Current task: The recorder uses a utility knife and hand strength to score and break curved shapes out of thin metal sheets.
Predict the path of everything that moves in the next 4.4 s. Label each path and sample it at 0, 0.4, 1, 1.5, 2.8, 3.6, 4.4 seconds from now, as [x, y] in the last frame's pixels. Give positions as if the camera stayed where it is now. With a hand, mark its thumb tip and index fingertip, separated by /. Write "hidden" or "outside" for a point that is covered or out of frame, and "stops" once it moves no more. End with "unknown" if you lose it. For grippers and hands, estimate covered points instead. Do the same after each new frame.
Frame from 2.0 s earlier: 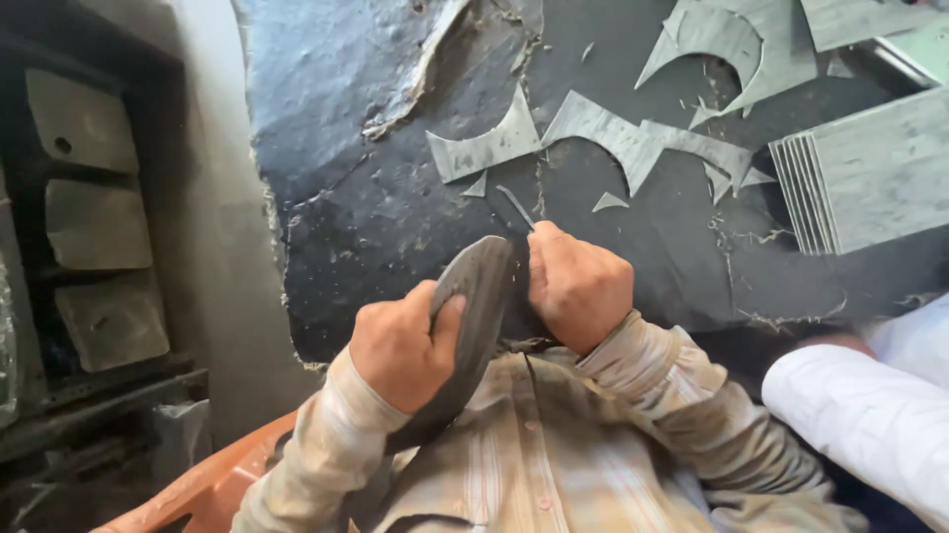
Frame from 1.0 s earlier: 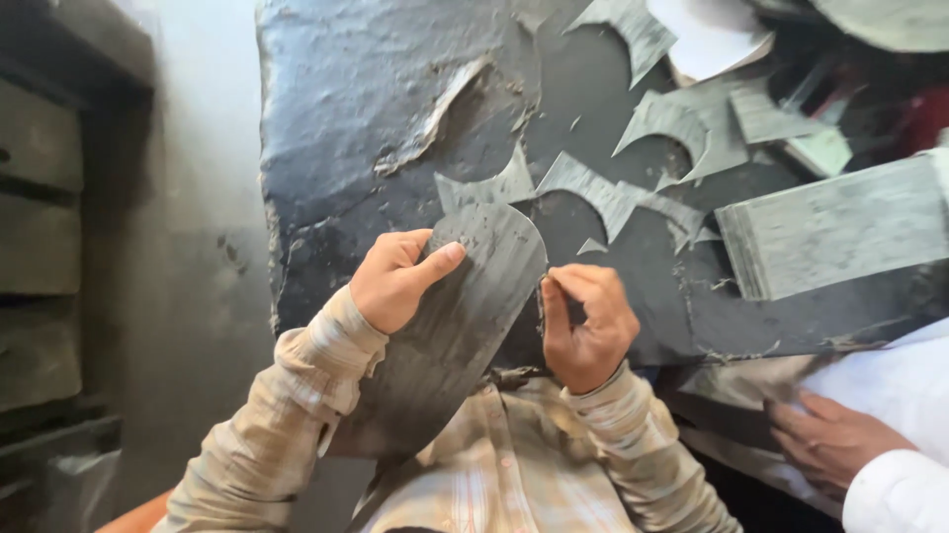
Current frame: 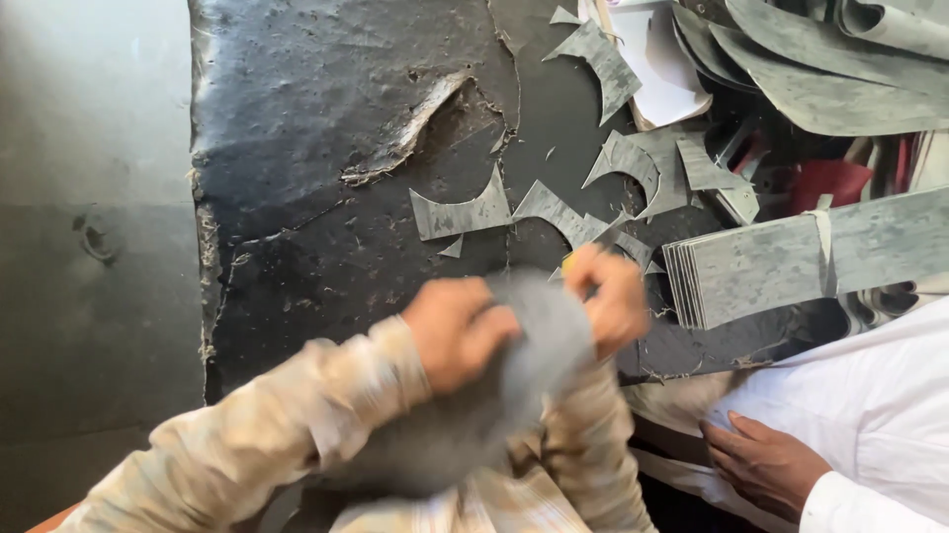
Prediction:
long grey mottled sheet strip: [467, 400] [450, 359] [446, 360] [438, 358] [522, 226] [130, 437] [367, 377]
knife blade with yellow taped grip: [572, 265] [584, 297] [574, 302] [593, 231] hidden [621, 241] [585, 311]
left hand: [516, 318]/[494, 317] [482, 275]/[460, 282] [493, 289]/[469, 296] [476, 275]/[470, 279] [121, 390]/[108, 390] [122, 50]/[120, 64] [318, 349]/[311, 330]
right hand: [577, 266]/[588, 271] [573, 292]/[584, 296] [552, 275]/[576, 273] [591, 229]/[615, 210] unknown

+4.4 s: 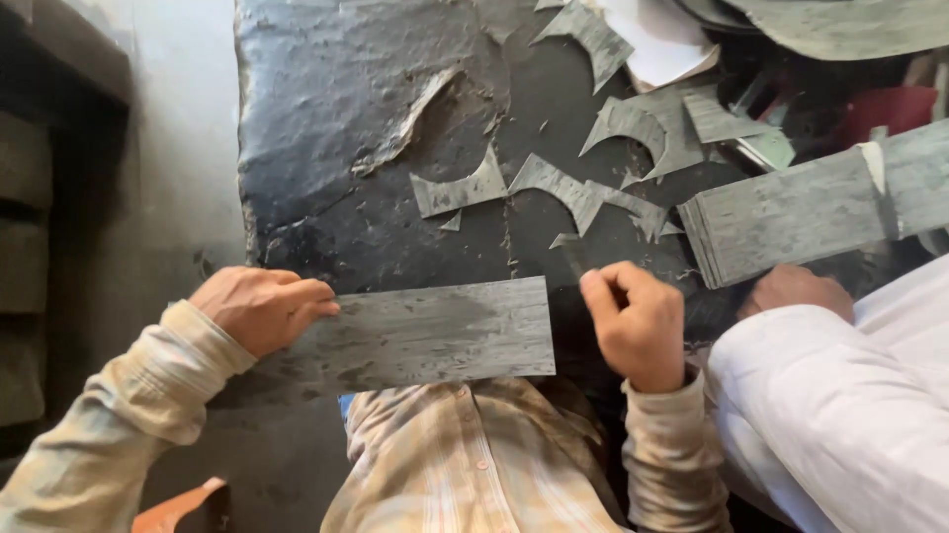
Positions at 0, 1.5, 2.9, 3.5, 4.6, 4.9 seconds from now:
long grey mottled sheet strip: [378, 341] [260, 333] [287, 333] [295, 331] [301, 333] [303, 332]
knife blade with yellow taped grip: [578, 271] [523, 334] [508, 309] [510, 307] [524, 333] [525, 339]
left hand: [333, 312]/[328, 297] [491, 346]/[485, 325] [501, 365]/[488, 321] stops
right hand: [593, 272]/[599, 273] [537, 342]/[532, 331] [531, 327]/[516, 304] [545, 338]/[518, 306] [537, 368]/[533, 330] [535, 378]/[534, 337]

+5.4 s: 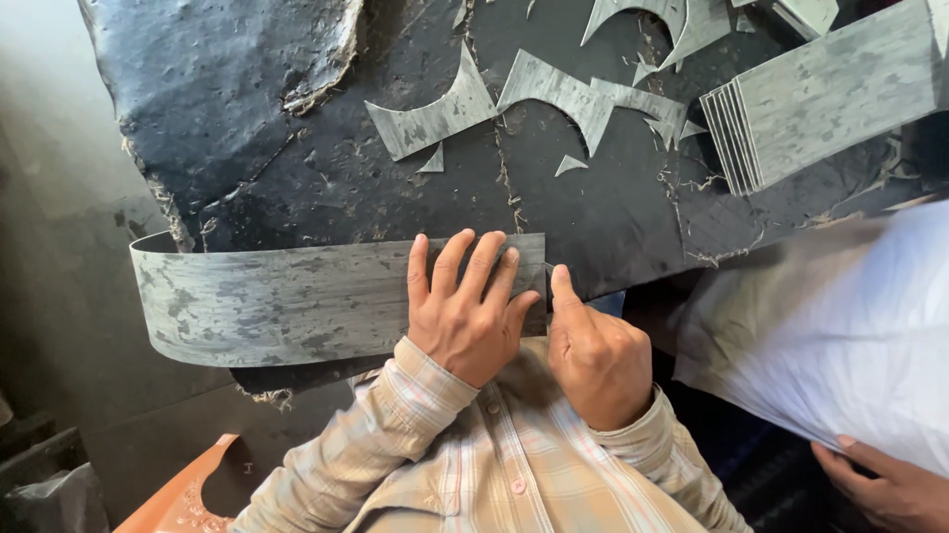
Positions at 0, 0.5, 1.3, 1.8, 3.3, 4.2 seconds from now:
long grey mottled sheet strip: [289, 303] [289, 307] [284, 302] [275, 303] stops
knife blade with yellow taped grip: [552, 271] [552, 276] [552, 237] [540, 233] [543, 233] [549, 240]
right hand: [561, 306]/[562, 267] [560, 307]/[564, 272] [561, 242]/[559, 226] [557, 247]/[540, 225] [565, 249]/[541, 227] [577, 258]/[548, 231]

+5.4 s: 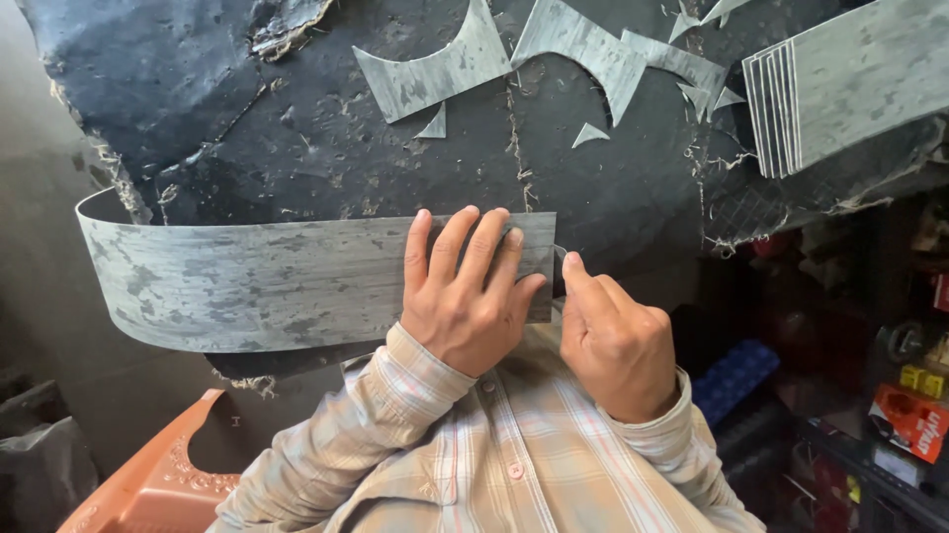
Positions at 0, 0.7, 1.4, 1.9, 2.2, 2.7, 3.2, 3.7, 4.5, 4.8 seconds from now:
long grey mottled sheet strip: [264, 284] [277, 303] [265, 295] [253, 295] [240, 288] [252, 289] [245, 288] [249, 280] stops
knife blade with yellow taped grip: [564, 253] [679, 229] stops
left hand: [535, 280]/[512, 238] [527, 292]/[501, 239] [513, 274]/[517, 269] [518, 269]/[522, 261] [516, 271]/[520, 268] [528, 280]/[524, 264] [523, 271]/[517, 272] [519, 273]/[518, 266] [531, 286]/[523, 265] [539, 289]/[530, 271]
right hand: [573, 286]/[570, 254] [566, 275]/[574, 252] [533, 277]/[546, 258] [528, 276]/[540, 253] [529, 273]/[540, 264] [551, 293]/[555, 268] [543, 287]/[544, 279] [544, 272]/[554, 267] [553, 277]/[557, 275] [569, 294]/[568, 304]

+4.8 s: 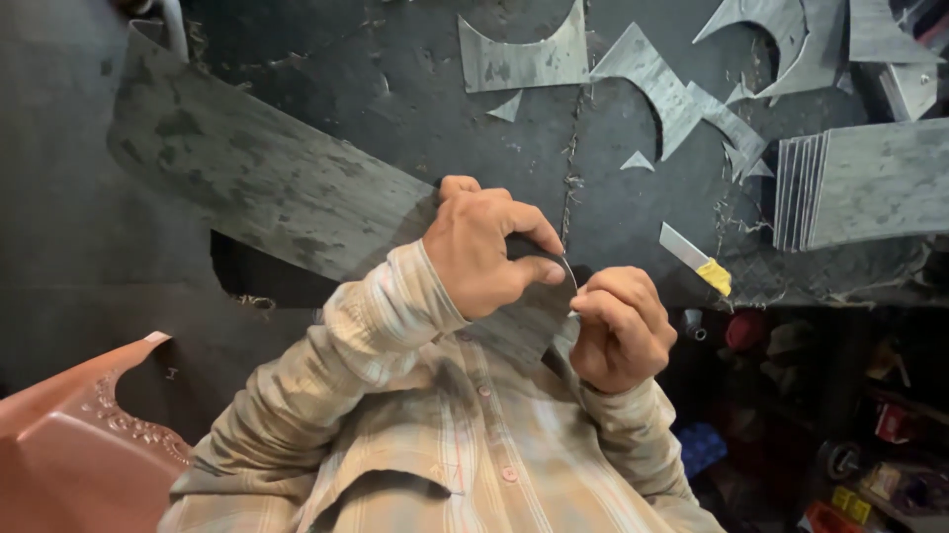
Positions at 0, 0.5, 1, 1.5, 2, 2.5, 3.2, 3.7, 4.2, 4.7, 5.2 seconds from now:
long grey mottled sheet strip: [282, 185] [316, 212] [482, 195] [570, 248] [589, 254] [579, 268] [521, 322] [587, 246] [622, 261] [506, 245] [504, 293]
knife blade with yellow taped grip: [695, 258] [695, 258] [691, 209] [627, 247] [604, 242] [590, 224] [677, 225] [625, 221] [746, 154] [778, 256] [678, 253]
small triangular grey corner offcut: [566, 332] [611, 281] [651, 236] [687, 195] [687, 195] [687, 195] [687, 195] [687, 195] [687, 195] [687, 195] hidden
left hand: [555, 274]/[550, 255] [553, 222]/[550, 187] [496, 175]/[442, 168] [579, 229]/[577, 231] [586, 247]/[592, 237] [575, 243]/[566, 260] [600, 248]/[596, 233] [565, 247]/[531, 260] [566, 276]/[560, 273] [488, 179]/[441, 204] [523, 207]/[502, 236]
right hand: [584, 284]/[583, 291] [651, 275]/[672, 264] [695, 227]/[706, 217] [660, 256]/[680, 250] [640, 273]/[648, 236] [620, 254]/[636, 224] [678, 246]/[683, 239] [689, 257]/[688, 222] [763, 205]/[777, 190] [745, 265]/[736, 258] [646, 240]/[659, 238]

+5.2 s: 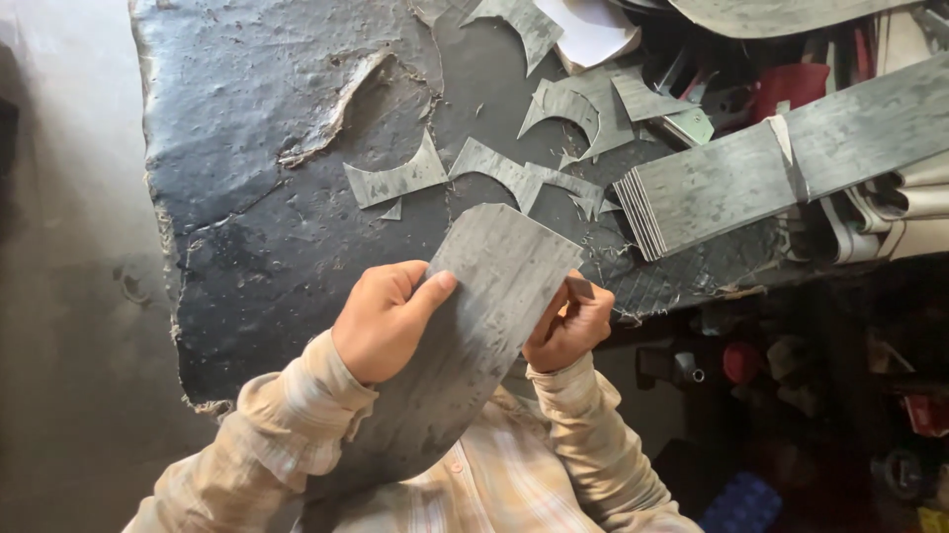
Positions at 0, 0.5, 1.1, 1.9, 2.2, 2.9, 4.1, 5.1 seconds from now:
long grey mottled sheet strip: [452, 348] [447, 348] [460, 342] [473, 355] [471, 354] [454, 290] [456, 280] [457, 301]
knife blade with yellow taped grip: [581, 289] [601, 285] [602, 286] [597, 263] [595, 252] [590, 260] [563, 213] [540, 203]
left hand: [449, 278]/[443, 305] [482, 300]/[484, 295] [534, 260]/[517, 255] [530, 270]/[502, 272] [520, 264]/[499, 267] [510, 242]/[519, 244] [495, 227]/[499, 239] [486, 244]/[489, 257]
right hand: [554, 284]/[567, 282] [568, 279]/[580, 280] [533, 269]/[585, 267] [531, 258]/[577, 261] [537, 258]/[571, 264] [498, 234]/[518, 212] [503, 223]/[534, 213] [490, 208]/[497, 206]

